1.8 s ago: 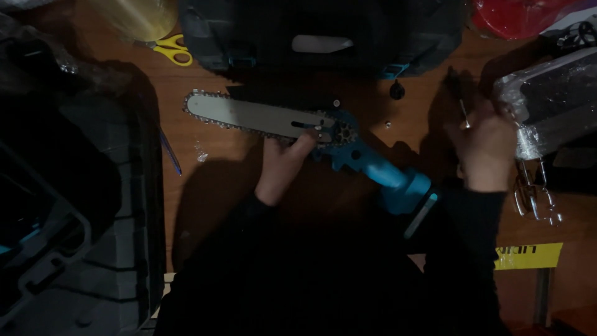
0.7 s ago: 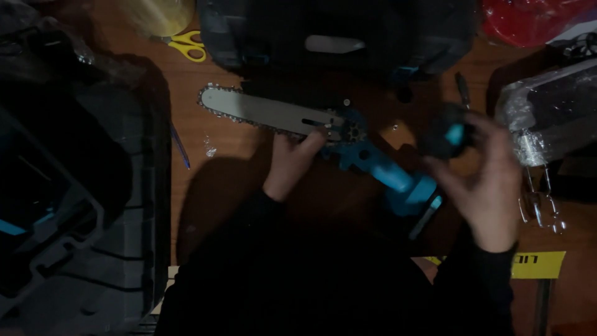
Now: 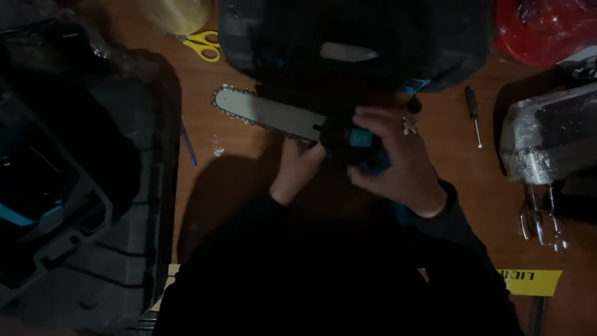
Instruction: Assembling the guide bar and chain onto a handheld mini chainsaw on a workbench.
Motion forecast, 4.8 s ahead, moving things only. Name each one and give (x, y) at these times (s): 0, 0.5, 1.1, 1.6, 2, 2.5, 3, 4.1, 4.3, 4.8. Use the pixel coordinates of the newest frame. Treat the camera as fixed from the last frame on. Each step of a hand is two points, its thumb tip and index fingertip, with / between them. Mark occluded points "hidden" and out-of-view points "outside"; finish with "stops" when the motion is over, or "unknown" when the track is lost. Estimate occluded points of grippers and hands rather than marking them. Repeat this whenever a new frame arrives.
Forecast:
left hand: (326, 137)/(326, 126) (327, 142)/(331, 133) (325, 137)/(335, 131) (324, 139)/(334, 140) (323, 138)/(336, 138) (325, 139)/(335, 141) (323, 138)/(333, 142) (321, 137)/(331, 143) (321, 136)/(332, 138) (321, 135)/(331, 136)
right hand: (347, 165)/(359, 116) (353, 170)/(359, 120) (351, 173)/(353, 120) (351, 171)/(352, 121) (349, 172)/(352, 119) (348, 169)/(348, 119) (346, 164)/(353, 114) (342, 168)/(349, 118) (343, 170)/(350, 118) (342, 166)/(348, 135)

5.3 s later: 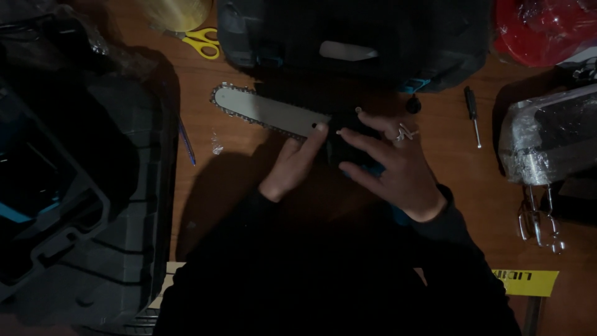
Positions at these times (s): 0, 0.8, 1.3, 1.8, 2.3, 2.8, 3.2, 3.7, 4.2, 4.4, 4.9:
left hand: (320, 128)/(335, 127) (331, 134)/(338, 129) (331, 134)/(335, 135) (331, 135)/(334, 134) (332, 134)/(336, 131) (331, 135)/(334, 131) (332, 138)/(338, 134) (347, 150)/(344, 132) stops
right hand: (341, 167)/(345, 134) (357, 166)/(361, 129) (360, 163)/(362, 128) (364, 161)/(369, 125) (361, 167)/(370, 124) (352, 165)/(369, 127) (353, 164)/(369, 128) (353, 166)/(371, 132) (431, 115)/(435, 101) (444, 111)/(447, 98) (422, 129)/(420, 112)

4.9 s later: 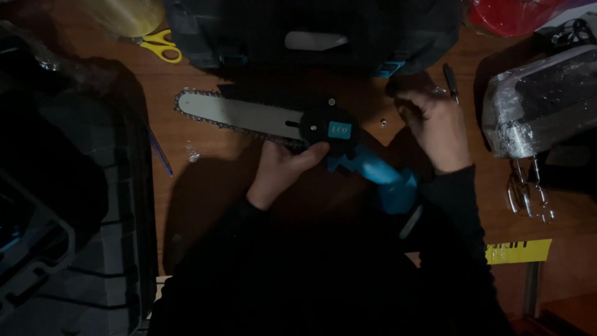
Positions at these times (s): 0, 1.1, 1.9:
right hand: (402, 113)/(398, 96) (385, 131)/(385, 117) (390, 126)/(389, 114)

